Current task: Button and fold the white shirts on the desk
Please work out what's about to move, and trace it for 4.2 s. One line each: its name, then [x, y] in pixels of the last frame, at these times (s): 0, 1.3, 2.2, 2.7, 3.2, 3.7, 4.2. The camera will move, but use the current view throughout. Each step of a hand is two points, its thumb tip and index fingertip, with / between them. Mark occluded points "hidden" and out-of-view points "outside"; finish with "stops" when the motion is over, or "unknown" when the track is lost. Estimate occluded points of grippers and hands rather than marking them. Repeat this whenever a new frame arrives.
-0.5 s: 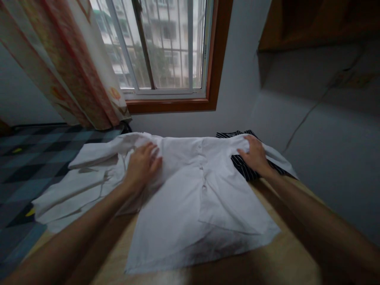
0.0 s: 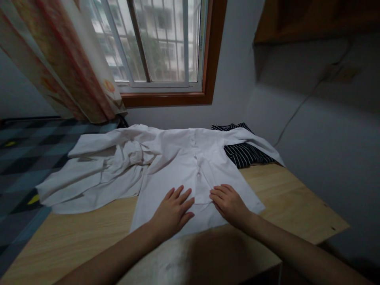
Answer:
white long-sleeved button-up shirt: [194, 171] [194, 175] [195, 177] [196, 179] [193, 183] [190, 181] [190, 185]
left hand: [191, 213]/[195, 200] [190, 216]/[190, 222] [190, 228]/[192, 231] [180, 235]/[188, 206] [145, 153]/[150, 136] [107, 128]/[106, 129] [98, 145]/[91, 146]
right hand: [214, 200]/[208, 198] [227, 218]/[219, 211] [230, 225]/[228, 228] [230, 233]/[218, 208] [235, 214]/[223, 196] [214, 231]/[201, 200] [214, 253]/[200, 214]

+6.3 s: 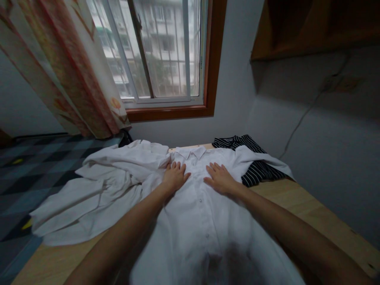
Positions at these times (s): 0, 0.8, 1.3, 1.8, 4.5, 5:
white long-sleeved button-up shirt: [201, 206] [206, 214] [188, 220] [181, 228] [190, 218] [188, 211]
left hand: [190, 173]/[185, 167] [193, 200]/[192, 183] [233, 219]/[220, 188] [198, 201]/[203, 198] [84, 177]/[89, 175] unknown
right hand: [205, 179]/[207, 167] [238, 217]/[235, 199] [216, 263]/[206, 265] [253, 214]/[248, 195] [243, 173]/[244, 162] [293, 173]/[287, 167]

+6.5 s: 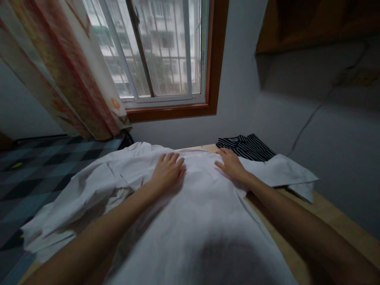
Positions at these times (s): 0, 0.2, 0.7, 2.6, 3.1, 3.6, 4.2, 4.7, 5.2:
white long-sleeved button-up shirt: [197, 207] [200, 214] [204, 232] [204, 232] [200, 241] [193, 257] [199, 227] stops
left hand: [184, 170]/[183, 163] [186, 235]/[190, 208] [200, 260]/[200, 220] [114, 197]/[105, 179] unknown
right hand: [217, 163]/[217, 154] [229, 214]/[222, 194] [251, 227]/[242, 208] [231, 231]/[223, 205] [229, 245]/[217, 221] [228, 247]/[218, 221] [216, 217]/[216, 190] [246, 277]/outside unknown

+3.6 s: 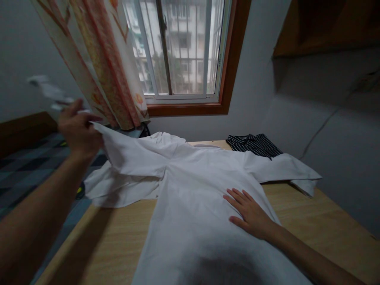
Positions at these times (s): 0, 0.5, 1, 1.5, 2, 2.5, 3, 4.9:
left hand: [97, 122]/[103, 115] [160, 170]/[161, 155] [173, 167]/[175, 156] [163, 151]/[166, 145] [170, 164]/[172, 149] [155, 163]/[153, 169] [151, 165]/[149, 166] [222, 220]/[223, 196]
right hand: [230, 217]/[223, 198] [222, 194]/[224, 175] [242, 228]/[234, 232] unknown

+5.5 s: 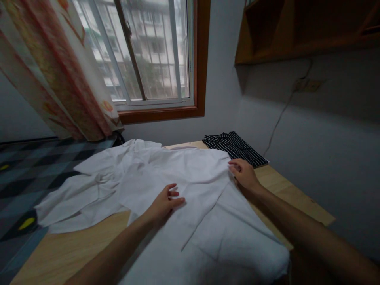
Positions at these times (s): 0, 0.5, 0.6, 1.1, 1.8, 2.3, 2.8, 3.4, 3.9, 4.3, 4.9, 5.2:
left hand: [184, 198]/[178, 186] [168, 188]/[170, 165] [163, 187]/[168, 165] [164, 204]/[173, 175] [138, 230]/[154, 204] [176, 236]/[184, 210] [160, 254]/[169, 223] [157, 235]/[163, 232] [165, 265]/[175, 225] [179, 241]/[183, 208] [163, 273]/[173, 224] [144, 189]/[142, 180]
right hand: [231, 168]/[227, 164] [233, 188]/[225, 169] [232, 185]/[226, 168] [211, 173]/[210, 163] [214, 173]/[214, 165] [194, 198]/[190, 182] [209, 189]/[207, 174] [229, 183]/[223, 182] [235, 180]/[231, 181] [194, 197]/[192, 179] [210, 178]/[212, 166] [218, 156]/[222, 148]

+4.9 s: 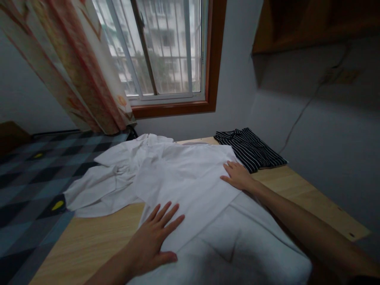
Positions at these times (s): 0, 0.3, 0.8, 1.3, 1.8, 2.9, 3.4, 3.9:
white long-sleeved button-up shirt: [199, 198] [199, 199] [200, 189] [200, 184] [200, 188] hidden hidden [202, 198]
left hand: [176, 264]/[185, 218] [158, 182]/[156, 173] [153, 149]/[154, 144] [174, 169]/[176, 160] [180, 236]/[189, 207] unknown
right hand: [222, 175]/[224, 163] [230, 152]/[235, 144] [236, 144]/[233, 138] [231, 150]/[233, 142] [267, 196]/[263, 181] unknown

